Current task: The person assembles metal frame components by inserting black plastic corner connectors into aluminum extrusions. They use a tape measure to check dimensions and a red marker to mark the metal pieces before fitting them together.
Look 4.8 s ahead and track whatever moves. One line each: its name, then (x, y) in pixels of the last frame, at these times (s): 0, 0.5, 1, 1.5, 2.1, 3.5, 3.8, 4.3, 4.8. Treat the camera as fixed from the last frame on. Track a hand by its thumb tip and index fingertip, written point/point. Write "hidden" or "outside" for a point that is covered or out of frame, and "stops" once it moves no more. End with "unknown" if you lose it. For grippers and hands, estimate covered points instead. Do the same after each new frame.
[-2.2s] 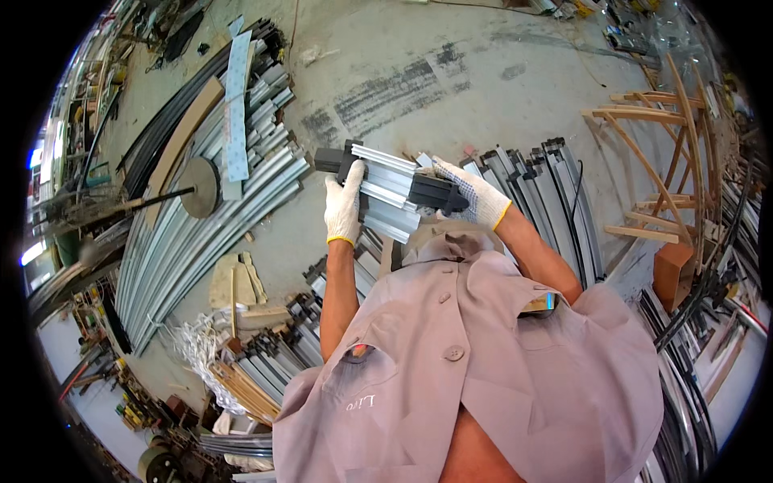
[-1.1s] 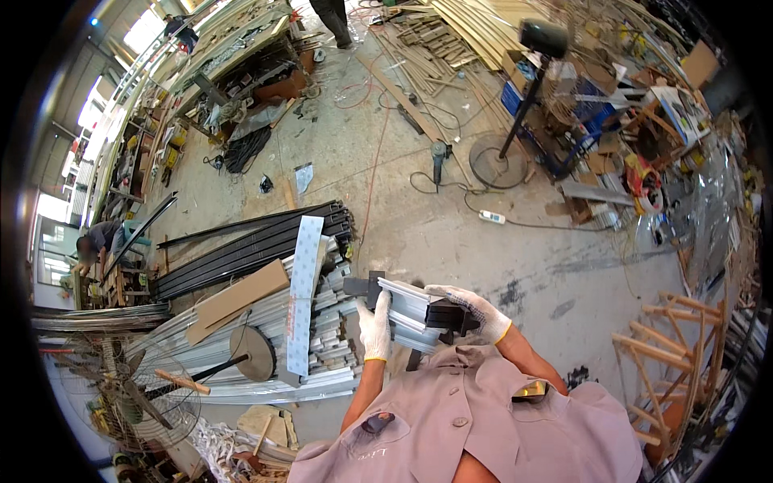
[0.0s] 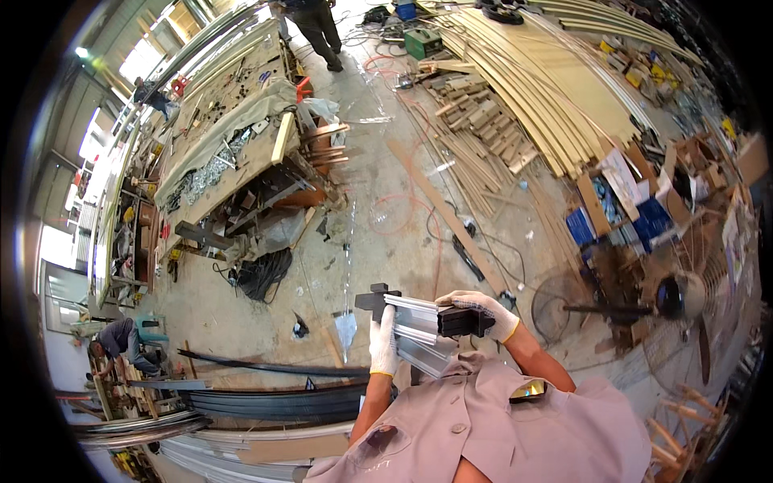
black plastic corner connector: (374, 301) (353, 132) (342, 69) (316, 45) (300, 17) outside (279, 4) (264, 1) (251, 9)
black plastic corner connector: (464, 321) (414, 138) (385, 54) (366, 17) (339, 10) outside outside outside outside
short aluminum extrusion: (413, 318) (379, 139) (361, 64) (336, 42) (315, 14) outside outside outside outside
short aluminum extrusion: (424, 354) (378, 162) (362, 73) (342, 46) (317, 16) outside (288, 1) outside (259, 4)
left hand: (388, 308)/(391, 308) (360, 134)/(364, 141) (347, 67)/(346, 74) (323, 42)/(323, 47) (305, 13)/(304, 19) outside (278, 3)/(281, 5) (263, 1)/(265, 2) (251, 8)/(253, 8)
right hand: (458, 307)/(439, 305) (411, 121)/(400, 128) (382, 47)/(374, 55) (363, 12)/(356, 20) (337, 6)/(334, 13) outside outside outside outside

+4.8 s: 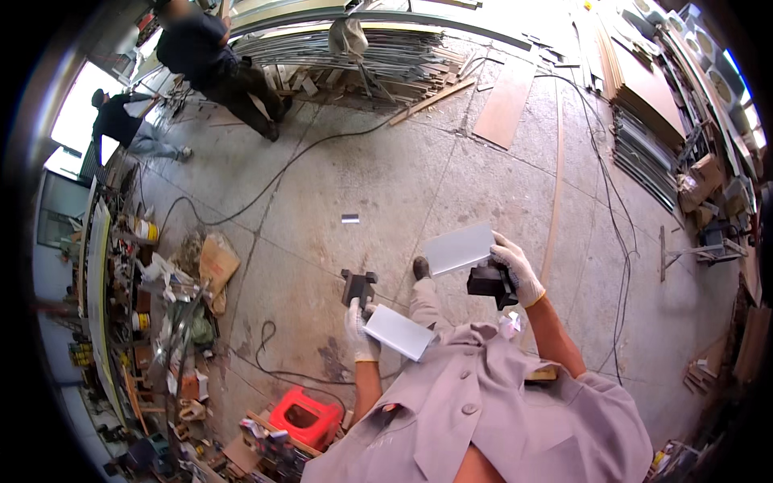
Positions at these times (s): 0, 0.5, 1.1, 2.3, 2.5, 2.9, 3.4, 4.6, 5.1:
black plastic corner connector: (356, 287) (361, 80) (361, 24) (349, 47) (351, 48) (350, 44) (348, 39) (329, 26) (322, 22)
black plastic corner connector: (492, 284) (460, 114) (417, 23) (369, 8) (369, 10) (366, 9) outside (397, 5) (376, 6)
short aluminum extrusion: (459, 248) (433, 96) (393, 28) (353, 8) (353, 9) (352, 8) outside outside outside
short aluminum extrusion: (400, 332) (389, 116) (384, 41) (386, 44) (387, 45) (384, 43) (381, 37) (368, 14) (362, 2)
left hand: (352, 296)/(365, 296) (356, 89)/(367, 102) (356, 27)/(367, 32) (348, 46)/(357, 50) (349, 47)/(358, 52) (348, 43)/(356, 48) (346, 37)/(353, 44) (342, 23)/(335, 31) (328, 18)/(333, 25)
right hand: (493, 246)/(481, 231) (459, 83)/(450, 88) (401, 11)/(399, 19) outside/(360, 6) outside/(360, 7) outside/(358, 7) outside (376, 3)/(375, 15) outside/(368, 4)

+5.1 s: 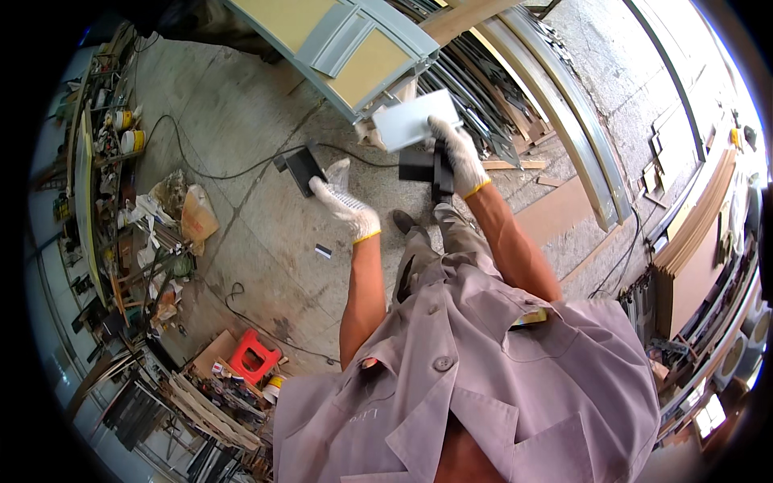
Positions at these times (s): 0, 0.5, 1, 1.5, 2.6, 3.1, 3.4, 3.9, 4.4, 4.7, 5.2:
black plastic corner connector: (302, 169) (331, 229) (339, 214) (344, 213) (352, 215) (365, 231) (376, 235) (271, 129) (295, 6) (299, 17) (299, 17)
black plastic corner connector: (429, 169) (416, 145) (414, 145) (417, 142) (423, 133) (419, 134) (423, 132) (462, 180) (462, 196) (447, 185) (405, 218)
short aluminum extrusion: (415, 120) (399, 105) (397, 104) (398, 101) (403, 95) (399, 98) (403, 93) (446, 135) (445, 142) (424, 127) (334, 202)
left hand: (312, 180)/(328, 164) (335, 242)/(335, 238) (340, 227)/(340, 222) (347, 227)/(350, 227) (354, 233)/(349, 227) (354, 231)/(353, 230) (362, 231)/(363, 232) (254, 126)/(256, 120) (293, 12)/(287, 17) (272, 37)/(266, 38) (317, 208)/(340, 186)
right hand: (433, 118)/(429, 121) (413, 92)/(414, 101) (411, 94)/(417, 102) (417, 90)/(415, 98) (418, 85)/(416, 95) (415, 87)/(412, 93) (417, 86)/(413, 94) (468, 129)/(465, 132) (467, 137)/(464, 140) (449, 121)/(448, 122) (385, 148)/(387, 137)

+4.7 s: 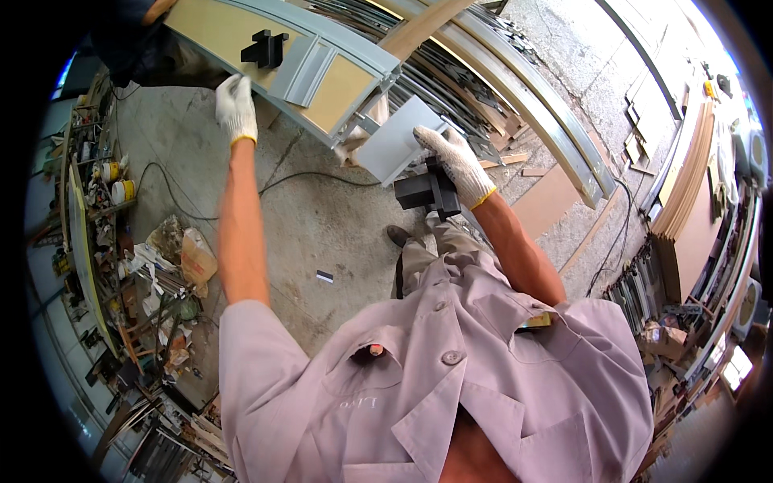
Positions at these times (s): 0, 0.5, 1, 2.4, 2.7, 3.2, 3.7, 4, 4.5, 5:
black plastic corner connector: (428, 191) (392, 229) (361, 219) (354, 234) (363, 229) (363, 227) (359, 232) (360, 234) (370, 224) (377, 221)
short aluminum extrusion: (397, 140) (324, 224) (305, 246) (301, 235) (304, 238) (302, 241) (306, 242) (316, 241) (331, 237) (344, 232)
left hand: (245, 76)/(240, 76) (309, 231)/(328, 208) (291, 264)/(312, 227) (297, 252)/(317, 220) (300, 249)/(322, 218) (296, 256)/(317, 224) (307, 258)/(328, 230) (318, 259)/(333, 233) (351, 257)/(348, 230) (365, 247)/(351, 220)
right hand: (419, 131)/(420, 132) (362, 165)/(364, 155) (377, 168)/(369, 167) (356, 222)/(355, 208) (363, 203)/(359, 205) (372, 220)/(368, 193) (375, 227)/(369, 190) (376, 235)/(369, 198) (368, 263)/(374, 199) (374, 250)/(369, 194)

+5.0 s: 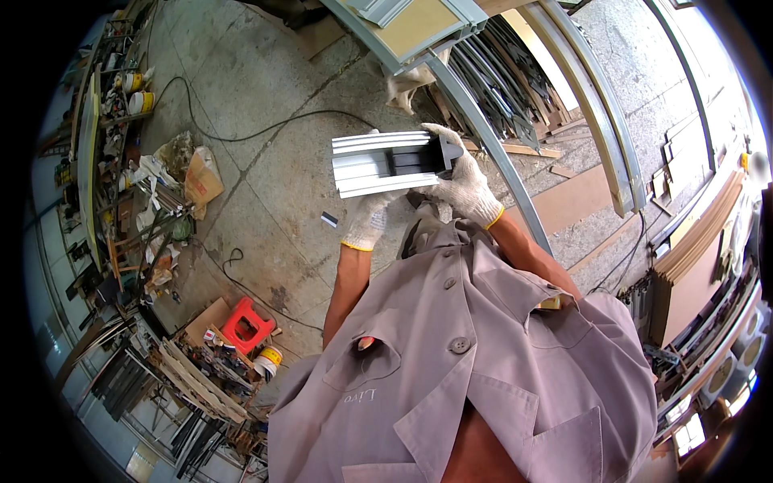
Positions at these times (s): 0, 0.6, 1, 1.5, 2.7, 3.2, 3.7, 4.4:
black plastic corner connector: (426, 157) (440, 141) (428, 169) (421, 176) (410, 166) (422, 187) (434, 175) (439, 170)
short aluminum extrusion: (384, 163) (383, 149) (382, 147) (376, 153) (352, 157) (347, 170) (372, 156) (387, 155)
left hand: (401, 184)/(390, 155) (402, 182)/(390, 155) (387, 172)/(366, 145) (376, 169)/(366, 148) (341, 171)/(361, 151) (355, 167)/(365, 142) (378, 171)/(389, 154) (389, 161)/(405, 154)
right hand: (416, 187)/(425, 128) (419, 156)/(422, 139) (424, 141)/(420, 151) (425, 145)/(417, 164) (442, 187)/(409, 168) (444, 211)/(415, 201) (471, 192)/(428, 171) (475, 183)/(441, 147)

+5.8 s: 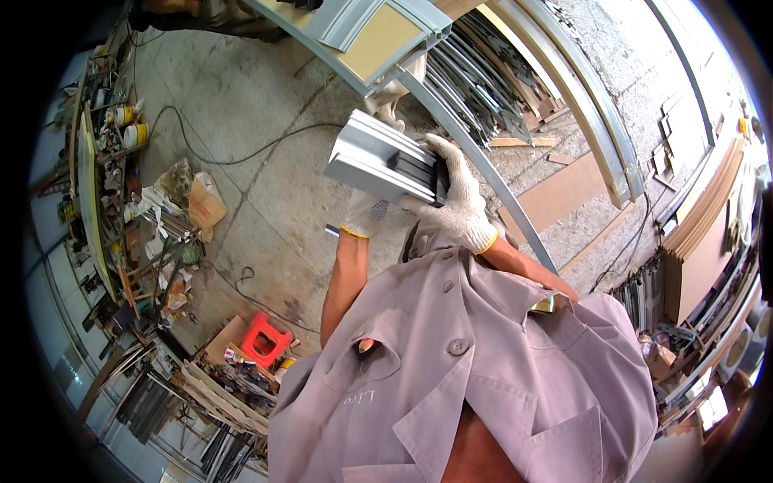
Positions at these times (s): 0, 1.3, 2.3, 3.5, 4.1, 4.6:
black plastic corner connector: (302, 4) (302, 4) outside (606, 325) (640, 334) (641, 336)
black plastic corner connector: (420, 171) outside outside hidden hidden hidden
short aluminum extrusion: (344, 21) (344, 21) (343, 13) (597, 369) (622, 361) (636, 359)
short aluminum extrusion: (379, 161) outside outside hidden hidden hidden
left hand: (394, 157)/(396, 130) (345, 170)/(347, 161) (308, 3)/outside (601, 336)/(607, 322) (632, 350)/(637, 334) (637, 350)/(642, 331)
right hand: (405, 203)/(429, 137) outside outside/(375, 15) (583, 362)/(590, 364) (612, 362)/(620, 359) (636, 354)/(642, 342)

